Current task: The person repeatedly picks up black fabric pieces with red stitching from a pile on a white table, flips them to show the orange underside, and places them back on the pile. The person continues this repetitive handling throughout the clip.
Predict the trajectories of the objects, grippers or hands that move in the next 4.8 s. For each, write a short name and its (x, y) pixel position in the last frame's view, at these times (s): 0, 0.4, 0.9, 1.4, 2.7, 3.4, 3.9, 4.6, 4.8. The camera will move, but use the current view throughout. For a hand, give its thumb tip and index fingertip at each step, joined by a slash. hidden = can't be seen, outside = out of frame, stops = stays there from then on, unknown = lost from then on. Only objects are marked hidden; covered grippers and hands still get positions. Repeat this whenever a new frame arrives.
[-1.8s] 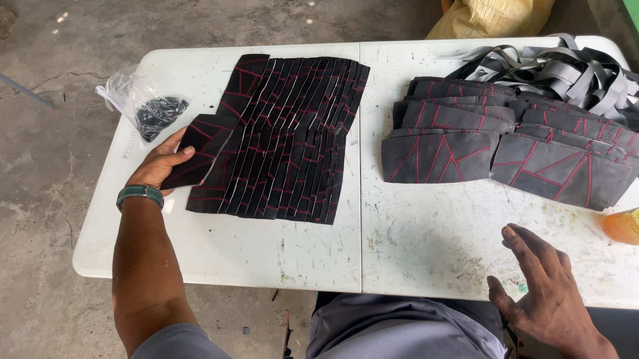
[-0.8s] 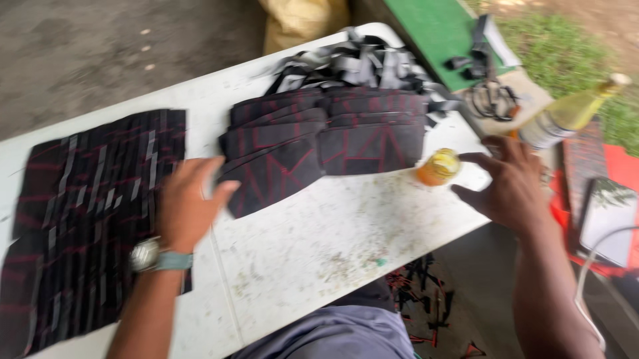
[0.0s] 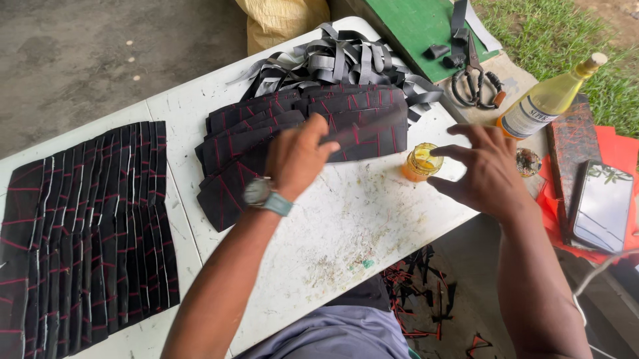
black fabric piece with red stitching: (312, 150) (307, 145) (291, 160) (286, 255) (289, 282) (286, 228) (276, 207) (290, 211) (286, 229)
left hand: (337, 145)/(320, 131) (314, 133)/(318, 112) (327, 155)/(308, 123) (289, 189)/(287, 134) (277, 183)/(266, 145) (272, 151)/(263, 122) (292, 252)/(253, 226) (279, 238)/(281, 226) (303, 262)/(291, 239)
right hand: (433, 185)/(434, 157) (438, 189)/(438, 165) (483, 169)/(504, 137) (456, 237)/(431, 169) (359, 249)/(332, 199) (356, 250)/(339, 222) (419, 185)/(422, 160) (436, 190)/(436, 160) (428, 193)/(428, 165)

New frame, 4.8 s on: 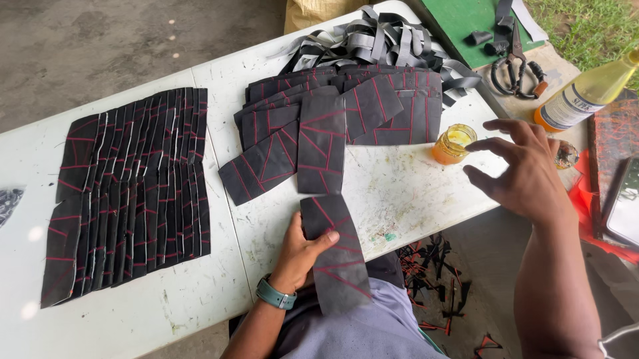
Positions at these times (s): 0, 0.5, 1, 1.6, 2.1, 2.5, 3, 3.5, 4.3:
black fabric piece with red stitching: (321, 197) (312, 189) (311, 184) (299, 156) (301, 149) (292, 140) (296, 148) (282, 134) (281, 122)
left hand: (332, 234)/(322, 212) (314, 229)/(304, 200) (316, 223)/(306, 194) (310, 195)/(279, 159) (314, 186)/(288, 153) (308, 174)/(285, 147) (315, 204)/(305, 169) (300, 182)/(283, 156) (303, 164)/(279, 134)
right hand: (466, 174)/(468, 147) (381, 221)/(349, 173) (368, 233)/(340, 189) (376, 248)/(352, 211) (378, 236)/(349, 183) (387, 246)/(359, 208) (471, 162)/(471, 145) (430, 203)/(421, 158) (405, 245)/(380, 221)

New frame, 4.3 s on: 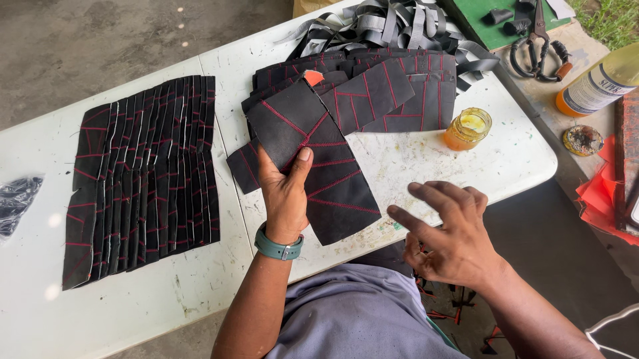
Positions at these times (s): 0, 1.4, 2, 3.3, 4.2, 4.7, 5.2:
black fabric piece with red stitching: (285, 108) (294, 112) outside (34, 167) (54, 162) stops
black fabric piece with red stitching: (341, 108) (341, 108) (341, 108) (341, 108) (341, 108) (316, 95) (338, 75)
left hand: (308, 150)/(283, 120) (311, 153)/(287, 121) outside (63, 185)/(53, 169) (139, 156)/(119, 148) (357, 99)/(343, 62) (334, 71)/(322, 60)
right hand: (412, 233)/(386, 209) (411, 262)/(382, 231) (421, 228)/(425, 172) (393, 210)/(384, 160) (463, 157)/(472, 117) (446, 145)/(451, 124) (471, 153)/(473, 121)

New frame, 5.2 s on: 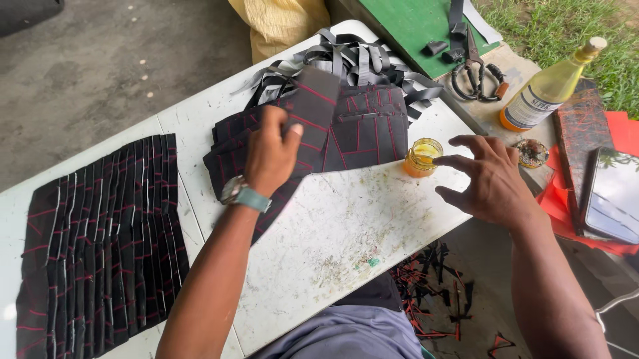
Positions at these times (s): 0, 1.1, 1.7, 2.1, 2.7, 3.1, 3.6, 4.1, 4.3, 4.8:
black fabric piece with red stitching: (292, 160) (294, 306) (287, 299) (279, 283) (278, 280) (284, 256) (279, 202) (275, 221) (273, 222) (261, 208)
left hand: (296, 127)/(283, 119) (289, 221)/(275, 175) (276, 209)/(262, 170) (262, 193)/(245, 158) (261, 188)/(242, 154) (258, 179)/(238, 150) (296, 240)/(295, 217) (294, 255)/(278, 223) (292, 255)/(278, 225) (283, 243)/(267, 215)
right hand: (441, 192)/(437, 162) (388, 205)/(336, 130) (356, 234)/(325, 182) (358, 281)/(327, 245) (348, 279)/(324, 247) (342, 283)/(343, 213) (317, 241)/(336, 182) (340, 251)/(304, 207) (335, 249)/(297, 205) (342, 256)/(303, 223)

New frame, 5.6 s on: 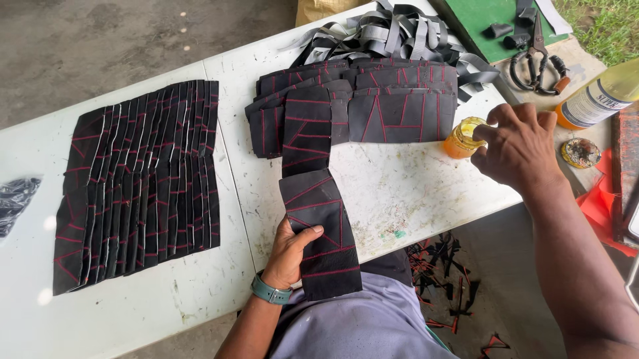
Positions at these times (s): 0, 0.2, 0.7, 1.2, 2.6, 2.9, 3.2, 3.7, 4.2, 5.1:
black fabric piece with red stitching: (306, 176) (308, 177) (312, 169) (305, 155) (291, 135) (286, 135) (286, 135) (148, 156) outside (68, 178)
left hand: (320, 228)/(316, 205) (322, 228)/(314, 200) (331, 222)/(320, 193) (324, 203)/(313, 178) (319, 172)/(297, 147) (315, 172)/(290, 148) (316, 173)/(292, 148) (133, 194)/(87, 134) outside (49, 196)/(50, 181)
right hand: (480, 153)/(477, 139) (472, 154)/(476, 135) (373, 222)/(340, 171) (385, 256)/(352, 198) (398, 277)/(378, 214) (397, 273)/(385, 239) (388, 262)/(379, 220) (389, 257)/(384, 215) (370, 244)/(362, 198) (358, 241)/(346, 194)

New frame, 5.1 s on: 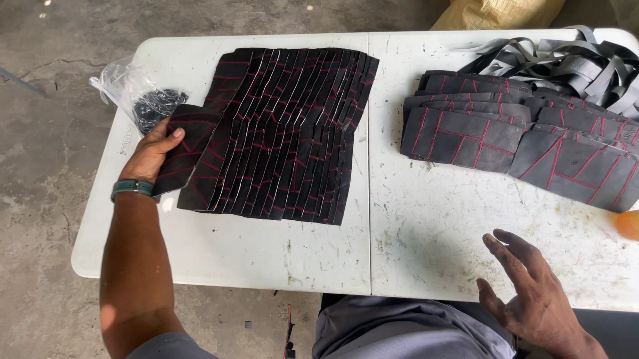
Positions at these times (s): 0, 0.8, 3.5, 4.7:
black fabric piece with red stitching: (205, 118) (211, 121) (214, 135) (214, 135)
black fabric piece with red stitching: (519, 153) (519, 153) (576, 295) (551, 273)
left hand: (183, 130)/(181, 114) (195, 150)/(179, 132) (520, 240)/(530, 189) (541, 216)/(534, 147)
right hand: (477, 285)/(486, 233) (472, 284)/(470, 236) unknown

